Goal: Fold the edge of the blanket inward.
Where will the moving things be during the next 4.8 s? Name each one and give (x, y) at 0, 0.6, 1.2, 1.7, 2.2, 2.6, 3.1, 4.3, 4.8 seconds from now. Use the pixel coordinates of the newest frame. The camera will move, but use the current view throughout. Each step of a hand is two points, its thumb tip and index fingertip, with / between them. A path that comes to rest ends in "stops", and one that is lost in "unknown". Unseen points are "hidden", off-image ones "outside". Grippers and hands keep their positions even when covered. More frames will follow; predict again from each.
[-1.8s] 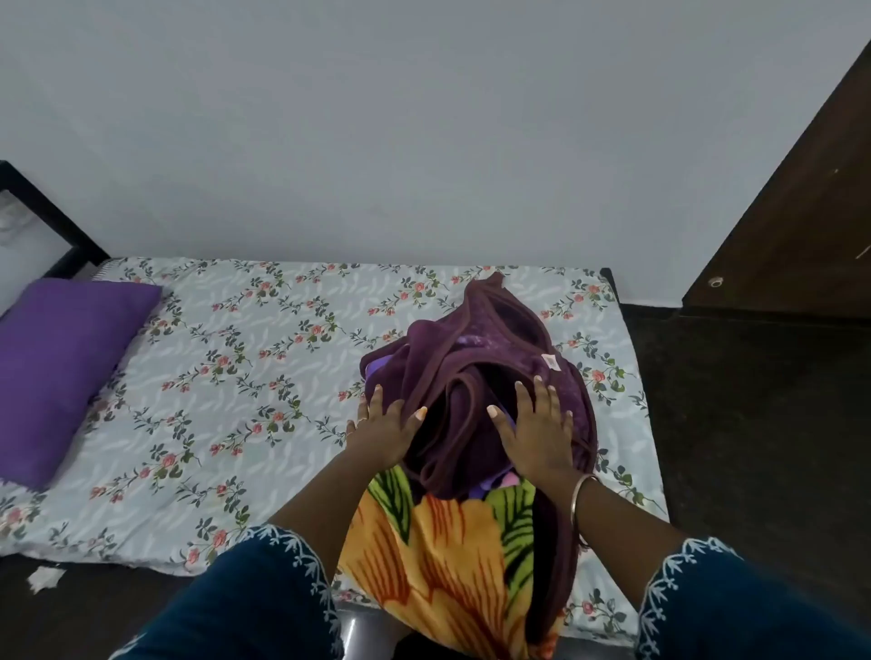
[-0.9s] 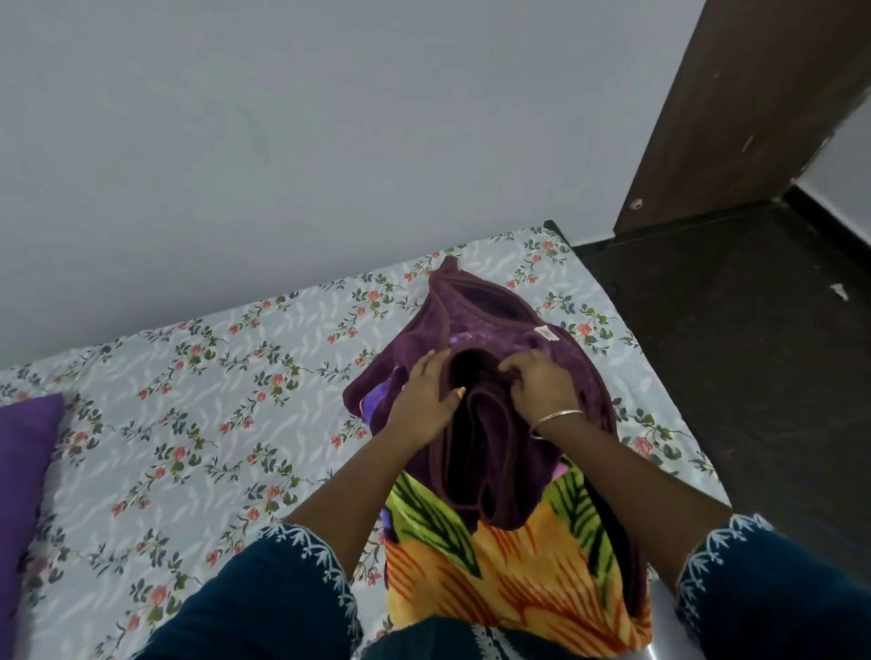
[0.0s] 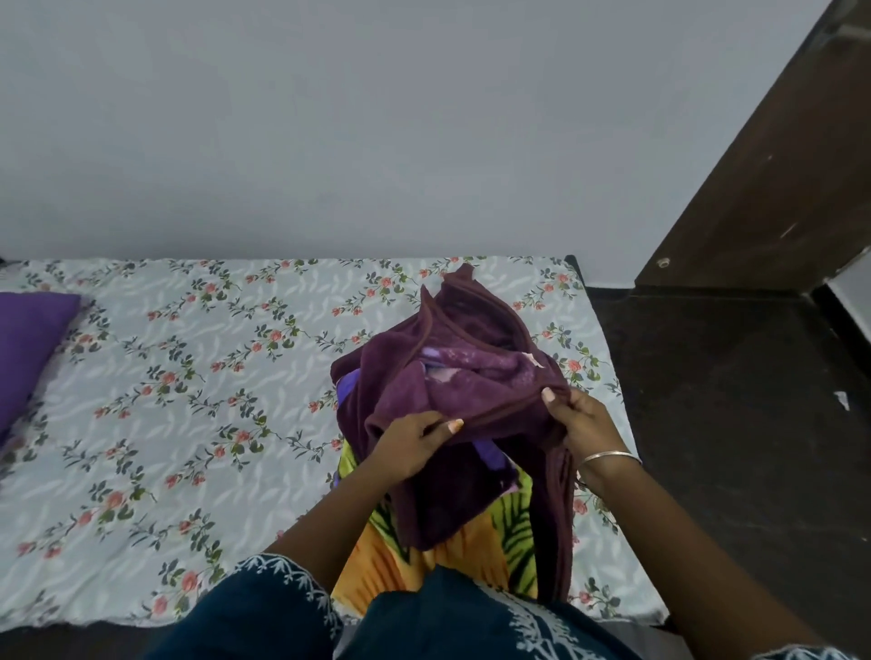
purple floral blanket: (456, 429) (470, 425) (464, 421) (465, 423) (473, 414) (478, 419) (470, 427) (476, 433) (467, 420)
left hand: (458, 422)/(451, 436) (417, 419)/(409, 401) (485, 382)/(492, 377) (455, 404)/(421, 377) (413, 381)/(437, 367) (444, 380)/(473, 373) (438, 390)/(442, 383) (481, 383)/(499, 372) (433, 305)/(440, 289)
right hand: (537, 390)/(532, 397) (590, 332)/(581, 337) (493, 394)/(493, 368) (493, 415)/(498, 397) (542, 356)/(540, 348) (477, 356)/(437, 331) (469, 400)/(464, 385) (507, 375)/(493, 358) (464, 435)/(443, 413)

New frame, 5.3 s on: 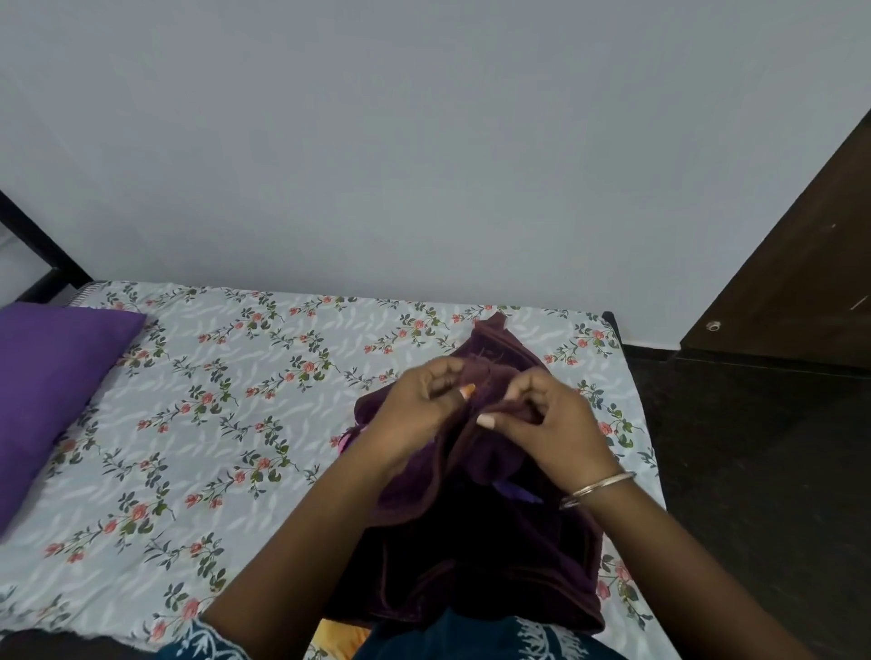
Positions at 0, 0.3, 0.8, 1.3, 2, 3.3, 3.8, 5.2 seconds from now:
purple floral blanket: (474, 483) (474, 484) (491, 476) (492, 477) (487, 489) (495, 495) (490, 502) (478, 495)
left hand: (469, 392)/(482, 376) (418, 368)/(440, 353) (485, 386)/(500, 360) (480, 389)/(499, 366) (478, 395)/(500, 379) (412, 476)/(428, 402) (396, 464)/(409, 424) (466, 386)/(467, 385)
right hand: (479, 420)/(511, 403) (518, 389)/(529, 369) (509, 376)/(493, 358) (495, 386)/(506, 370) (481, 401)/(474, 355) (584, 324)/(571, 327) (578, 326)/(568, 336) (474, 414)/(473, 345)

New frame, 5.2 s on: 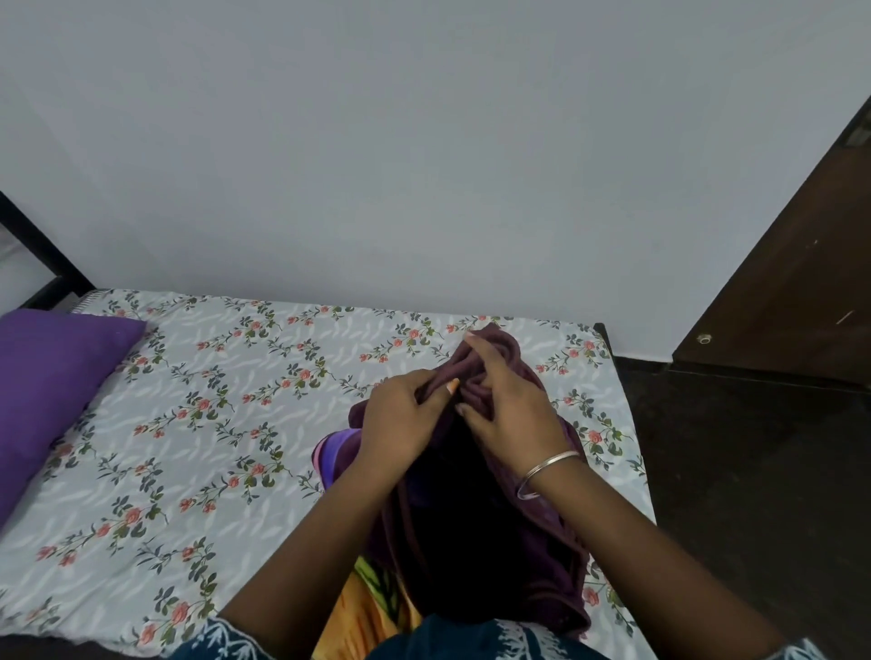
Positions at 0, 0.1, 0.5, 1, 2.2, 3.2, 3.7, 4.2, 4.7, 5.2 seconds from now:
left hand: (451, 385)/(453, 384) (452, 394)/(455, 381) (404, 435)/(414, 383) (376, 480)/(356, 459) (410, 443)/(402, 430) (429, 435)/(441, 392) (435, 445)/(459, 400) (433, 437)/(447, 422) (440, 447)/(458, 431) (410, 446)/(422, 438)
right hand: (458, 411)/(458, 345) (453, 425)/(438, 351) (466, 397)/(467, 377) (519, 376)/(517, 359) (441, 445)/(430, 433) (445, 461)/(446, 435) (465, 463)/(465, 433) (489, 423)/(474, 409) (452, 465)/(477, 445) (505, 435)/(487, 437)

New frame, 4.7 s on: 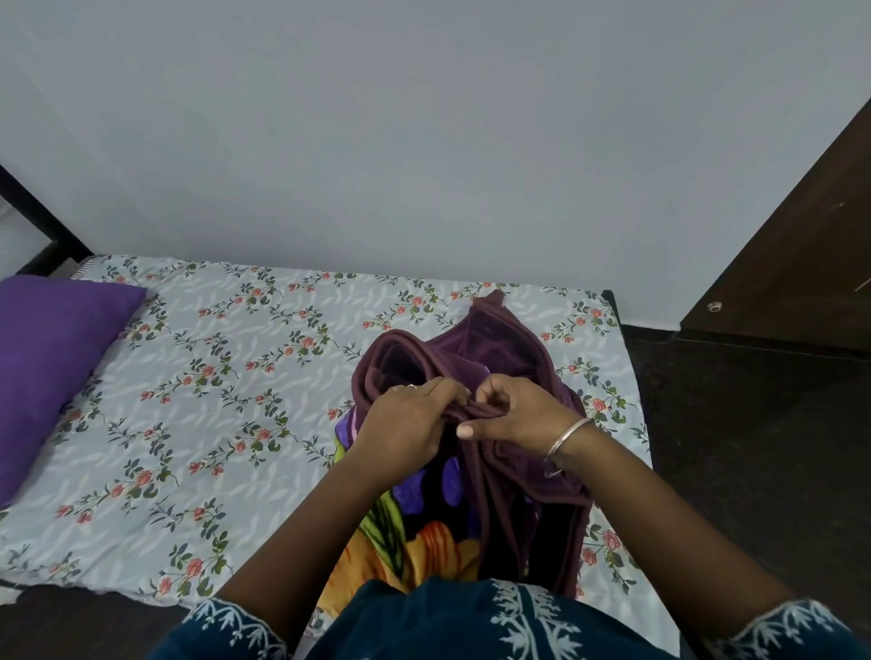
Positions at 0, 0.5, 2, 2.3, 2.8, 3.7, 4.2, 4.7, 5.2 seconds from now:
purple floral blanket: (463, 456) (463, 458) (448, 452) (452, 454) (448, 447) (446, 450) (448, 450) (447, 453) (454, 451)
left hand: (442, 416)/(462, 400) (412, 415)/(424, 406) (310, 377)/(315, 371) (320, 395)/(322, 385) (461, 439)/(470, 377) (459, 406)/(451, 398) (470, 435)/(456, 387) (491, 445)/(485, 377) (455, 416)/(463, 408)
right hand: (455, 434)/(480, 414) (510, 404)/(491, 407) (545, 391)/(538, 375) (547, 383)/(543, 370) (523, 367)/(522, 377) (494, 395)/(496, 370) (489, 393)/(481, 384) (484, 419)/(474, 402) (502, 414)/(494, 365)

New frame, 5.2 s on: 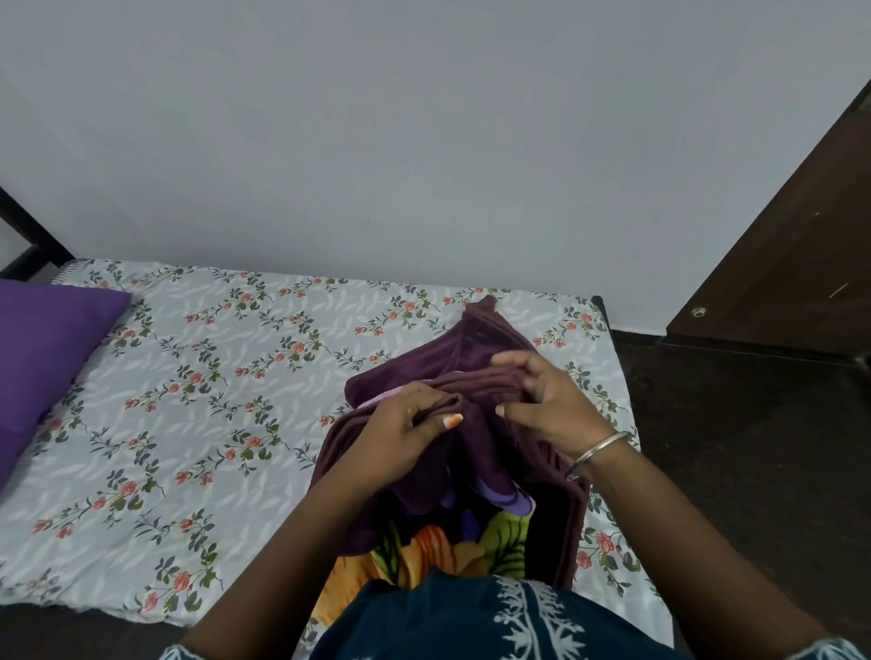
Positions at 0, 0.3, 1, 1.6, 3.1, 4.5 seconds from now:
purple floral blanket: (456, 456) (452, 456) (451, 454) (459, 460) (425, 458) (431, 456)
left hand: (457, 420)/(465, 412) (482, 438)/(485, 420) (467, 426)/(447, 348) (447, 429)/(462, 395) (331, 330)/(333, 313) (348, 355)/(344, 336)
right hand: (503, 418)/(494, 369) (489, 392)/(480, 371) (467, 447)/(448, 401) (465, 423)/(466, 410) (502, 401)/(489, 393) (463, 484)/(448, 475)

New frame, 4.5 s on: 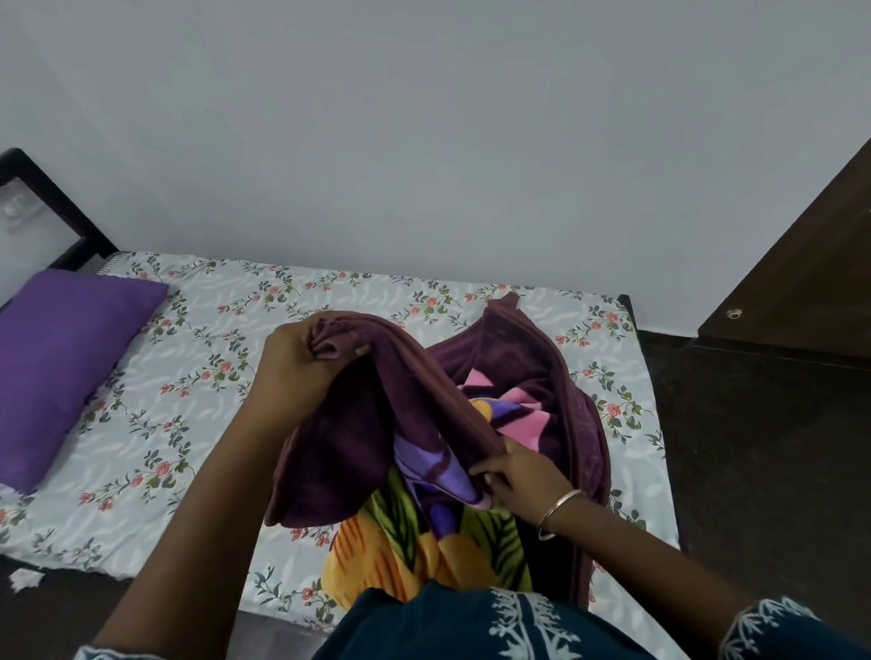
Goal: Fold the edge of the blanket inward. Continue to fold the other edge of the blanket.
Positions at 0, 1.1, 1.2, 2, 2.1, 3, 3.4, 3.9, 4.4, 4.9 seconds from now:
purple floral blanket: (446, 449) (461, 356) (460, 355) (463, 457) (461, 456) (428, 450) (431, 452) (452, 448) (457, 450) (463, 438)
left hand: (368, 347)/(364, 327) (285, 224)/(276, 208) (274, 221)/(269, 211) (374, 396)/(354, 402) (408, 432)/(382, 431) (405, 478)/(410, 446) (407, 457)/(397, 446) (364, 448)/(346, 443) (342, 452)/(313, 462) (348, 420)/(314, 432)
right hand: (479, 479)/(463, 469) (639, 187)/(630, 202) (599, 219)/(603, 224) (497, 386)/(524, 414) (468, 395)/(493, 420) (403, 426)/(429, 435) (414, 453)/(431, 451) (499, 474)/(489, 473) (482, 450)/(481, 454) (483, 455)/(479, 446)

